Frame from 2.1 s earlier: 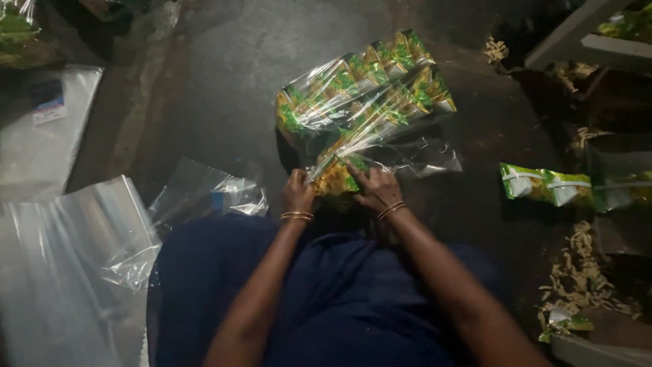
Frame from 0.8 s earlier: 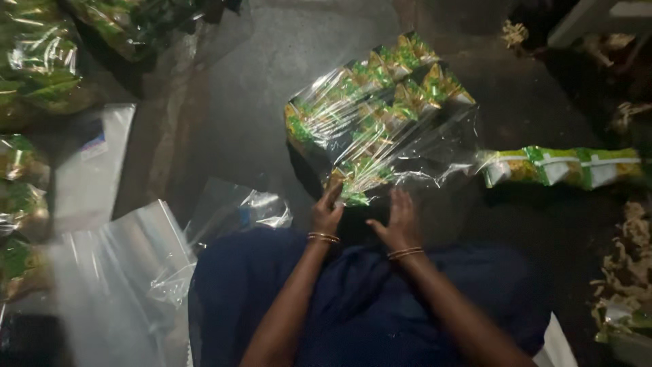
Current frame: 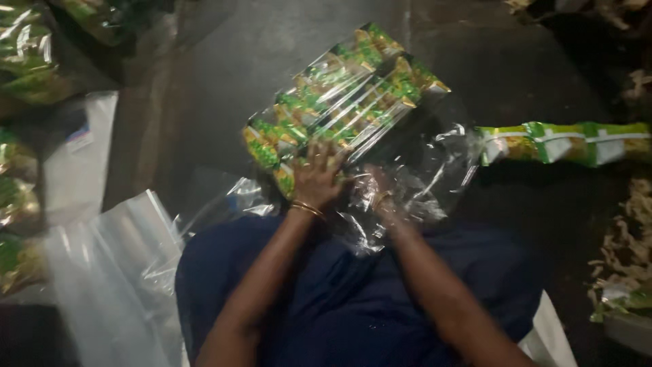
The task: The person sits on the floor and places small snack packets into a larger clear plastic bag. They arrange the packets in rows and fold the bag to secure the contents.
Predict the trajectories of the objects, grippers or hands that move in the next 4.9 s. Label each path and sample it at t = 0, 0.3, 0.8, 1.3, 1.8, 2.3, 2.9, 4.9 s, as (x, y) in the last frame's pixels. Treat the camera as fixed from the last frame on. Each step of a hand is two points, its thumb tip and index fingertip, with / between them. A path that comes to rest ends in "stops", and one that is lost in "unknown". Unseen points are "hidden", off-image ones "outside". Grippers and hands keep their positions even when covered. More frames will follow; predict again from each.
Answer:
clear plastic bag with rows of snack packets: (362, 133) (363, 128) (359, 117) (375, 107) (345, 114) (344, 105) stops
long strip of green and yellow snack packets: (576, 144) (576, 144) (576, 144) outside outside outside outside (595, 167)
left hand: (351, 188)/(347, 157) (346, 182)/(341, 149) (355, 157)/(357, 126) (344, 227)/(350, 217) (333, 198)/(335, 196) (339, 192)/(341, 188) (342, 187)/(339, 186) (359, 205)/(359, 182)
right hand: (353, 183)/(365, 162) (377, 155)/(407, 138) (395, 176)/(391, 153) (495, 158)/(513, 126) (459, 163)/(464, 139) (444, 170)/(450, 145) (440, 172)/(449, 150) (456, 145)/(457, 146)

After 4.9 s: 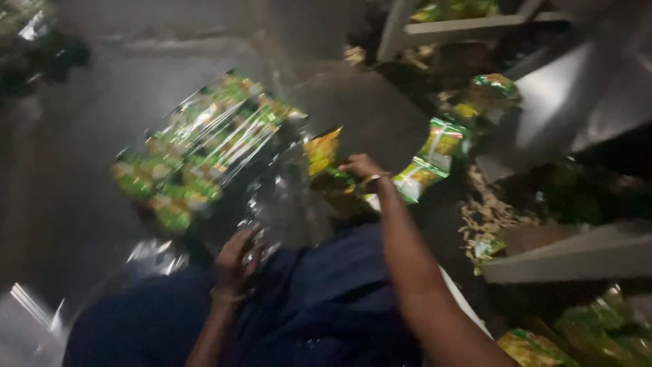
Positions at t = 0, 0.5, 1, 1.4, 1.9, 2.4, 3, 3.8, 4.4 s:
long strip of green and yellow snack packets: (428, 163) (388, 179) (388, 185) (388, 184) (385, 181) (383, 181) (398, 193) (403, 204) (409, 168)
left hand: (260, 245)/(254, 225) (242, 212)/(215, 200) (251, 214)/(267, 208) (256, 214)/(257, 205) (267, 214)/(250, 198) (270, 220)/(271, 212) (254, 243)/(244, 230) (223, 226)/(222, 210) (270, 227)/(273, 218)
right hand: (338, 171)/(340, 172) (306, 237)/(289, 200) (289, 228)/(271, 207) (307, 224)/(306, 195) (310, 230)/(294, 204) (294, 243)/(277, 204) (292, 233)/(286, 195) (280, 201)/(290, 175) (293, 183)/(315, 155)

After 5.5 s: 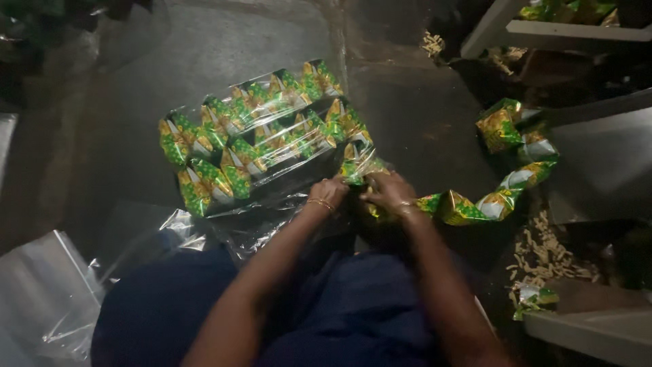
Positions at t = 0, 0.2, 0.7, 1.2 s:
long strip of green and yellow snack packets: (474, 208) (478, 209) (454, 203) (458, 215)
left hand: (341, 190)/(341, 190) (343, 185)/(344, 182) (351, 188)/(350, 183) (324, 177)/(337, 160)
right hand: (364, 202)/(370, 176) (420, 224)/(405, 197) (364, 242)/(342, 224) (354, 229)/(349, 196)

